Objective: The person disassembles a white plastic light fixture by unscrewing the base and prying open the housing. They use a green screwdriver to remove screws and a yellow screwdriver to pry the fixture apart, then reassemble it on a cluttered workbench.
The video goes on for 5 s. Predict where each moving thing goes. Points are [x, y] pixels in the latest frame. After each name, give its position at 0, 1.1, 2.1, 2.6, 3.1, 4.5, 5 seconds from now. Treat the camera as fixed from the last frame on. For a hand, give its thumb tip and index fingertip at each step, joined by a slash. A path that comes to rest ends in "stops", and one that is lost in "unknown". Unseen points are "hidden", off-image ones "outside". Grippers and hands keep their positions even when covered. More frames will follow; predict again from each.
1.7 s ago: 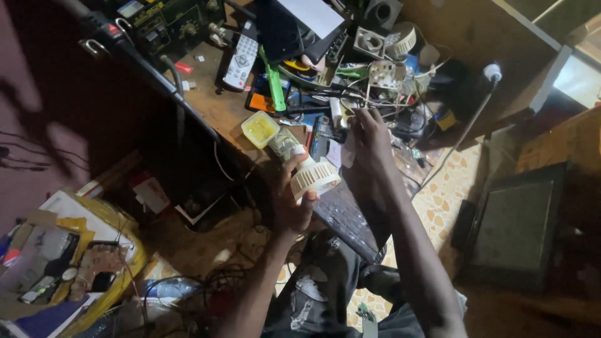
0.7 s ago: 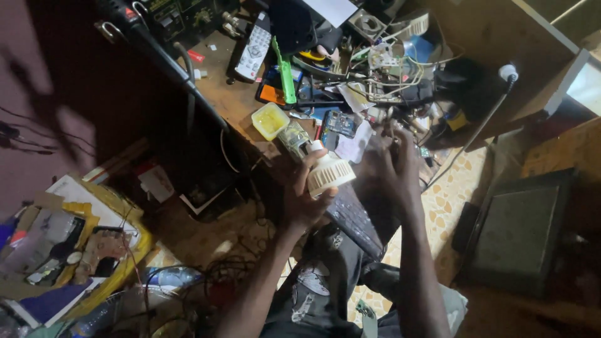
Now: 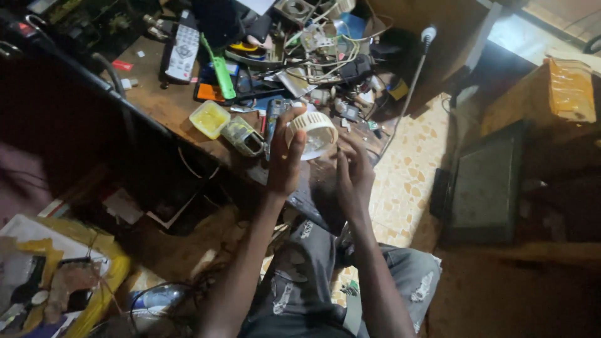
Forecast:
white LED bulb housing: [312, 134] [236, 139] [193, 121] [228, 130] [305, 133] [312, 132] [312, 132]
small screwdriver with orange cap: hidden hidden [248, 111] [299, 142] [346, 161] [341, 153] [342, 155]
left hand: [300, 133]/[302, 112] [207, 145]/[215, 114] [167, 125]/[167, 102] [202, 144]/[201, 111] [286, 122]/[293, 109] [301, 117]/[307, 108] [299, 118]/[306, 108]
right hand: [340, 153]/[340, 132] [288, 173]/[292, 156] [224, 139]/[234, 115] [295, 151]/[299, 138] [349, 168]/[353, 161] [338, 146]/[338, 143] [337, 148]/[336, 147]

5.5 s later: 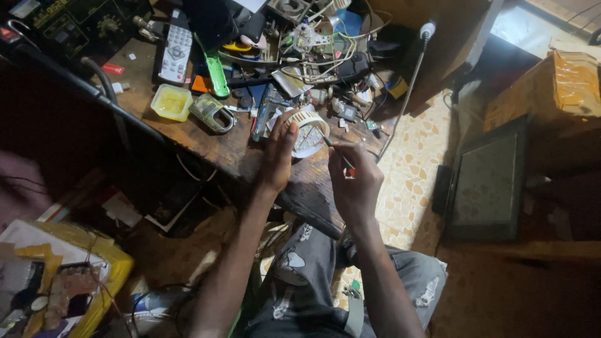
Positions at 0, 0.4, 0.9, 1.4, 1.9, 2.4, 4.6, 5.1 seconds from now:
white LED bulb housing: [306, 133] [308, 137] [308, 135] [307, 137] [302, 131] [299, 132] outside outside
small screwdriver with orange cap: [338, 154] [343, 157] [340, 154] [333, 144] [337, 144] [298, 165] hidden hidden
left hand: [296, 119]/[303, 107] [300, 130]/[308, 117] [300, 128]/[308, 115] [297, 129]/[305, 116] [290, 115]/[289, 103] [284, 126]/[290, 112] outside outside
right hand: [332, 148]/[331, 147] [331, 150]/[336, 148] [334, 149]/[341, 157] [335, 143]/[342, 158] [331, 155]/[337, 139] [376, 237]/[372, 235] unknown

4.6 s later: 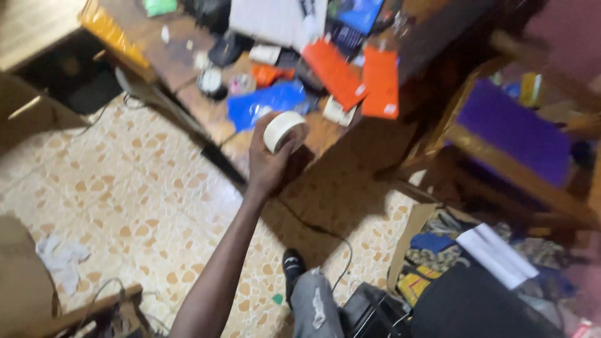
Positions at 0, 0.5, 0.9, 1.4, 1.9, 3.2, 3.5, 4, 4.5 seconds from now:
white LED bulb housing: [285, 132] [298, 80] [296, 83] [294, 71] [287, 67] [288, 63] stops
worn handwritten notebook: [277, 19] [277, 19] [277, 19] [277, 19] outside outside outside outside outside
orange packet with white tab: [333, 72] [333, 72] [333, 72] [333, 72] [333, 72] [333, 72] [333, 72] [337, 49] outside
left hand: [295, 139]/[277, 115] [308, 86]/[290, 65] [305, 89]/[287, 64] [300, 67]/[282, 55] [294, 61]/[278, 56] [293, 57]/[277, 51] stops

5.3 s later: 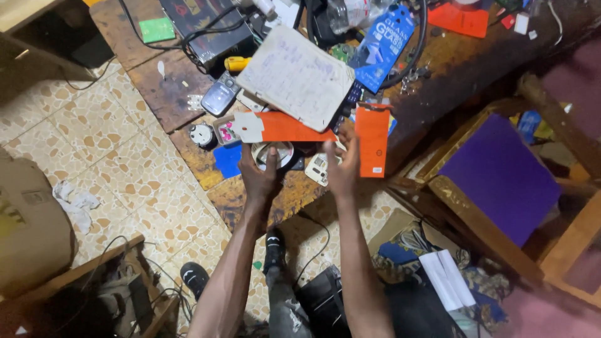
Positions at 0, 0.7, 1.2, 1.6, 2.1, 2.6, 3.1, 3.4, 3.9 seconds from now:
white LED bulb housing: [272, 153] [269, 151] [269, 151] [270, 151] [268, 152] [257, 152] [264, 151] [268, 153] [270, 151]
worn handwritten notebook: [296, 77] [362, 31] [384, 44] [332, 64] [318, 68] stops
orange packet with white tab: [286, 128] [295, 57] [319, 58] [301, 92] [278, 74] stops
left hand: [273, 149]/[257, 127] [272, 149]/[262, 132] [271, 148]/[259, 131] [271, 149]/[260, 131] [269, 148]/[259, 130] [257, 151]/[253, 134] [263, 149]/[257, 132] [273, 150]/[266, 133] [272, 150]/[265, 134]
right hand: [322, 142]/[337, 124] [361, 69]/[383, 55] [364, 101]/[383, 96] [328, 111]/[350, 103] [317, 135]/[329, 123] [310, 133]/[316, 132] [298, 153]/[302, 148] [298, 151]/[297, 142] [382, 160]/[389, 165]

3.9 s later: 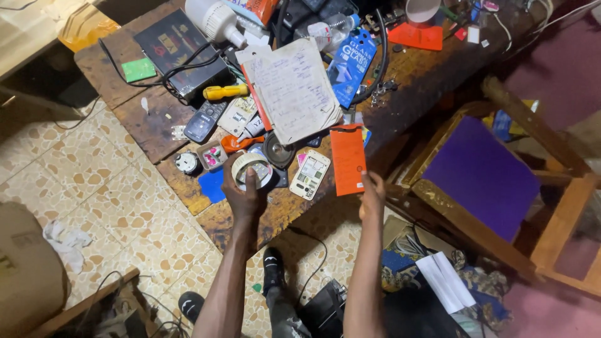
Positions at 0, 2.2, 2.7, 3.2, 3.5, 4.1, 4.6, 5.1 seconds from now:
white LED bulb housing: [252, 171] hidden hidden outside outside outside [529, 193] [440, 98]
flat orange packet: [348, 161] hidden hidden hidden hidden hidden [326, 154] [326, 154]
right hand: [363, 170]/[371, 174] outside unknown

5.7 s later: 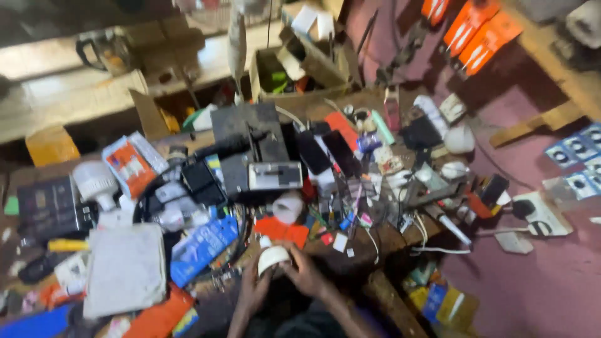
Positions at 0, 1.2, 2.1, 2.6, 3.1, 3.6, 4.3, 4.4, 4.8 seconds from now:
white LED bulb housing: [274, 260] [275, 274] [281, 273] [283, 273] [289, 265] stops
blue screen protector package: [204, 250] [204, 250] [204, 250] [204, 250] [211, 241] [159, 250] [211, 297] stops
thin dark hand tool: hidden [243, 275] [237, 261] [267, 240] [293, 247] stops
left hand: [273, 266]/[270, 250] [284, 272]/[268, 264] [287, 271]/[268, 265] [282, 273]/[266, 267] [205, 260]/[181, 237] [152, 254]/[149, 239] [176, 276]/[138, 265] [171, 280]/[136, 274] [153, 296]/[147, 287]
right hand: [279, 263]/[275, 246] [295, 259]/[293, 252] [251, 254]/[247, 252] [282, 238]/[280, 239] [309, 253]/[305, 251] stops

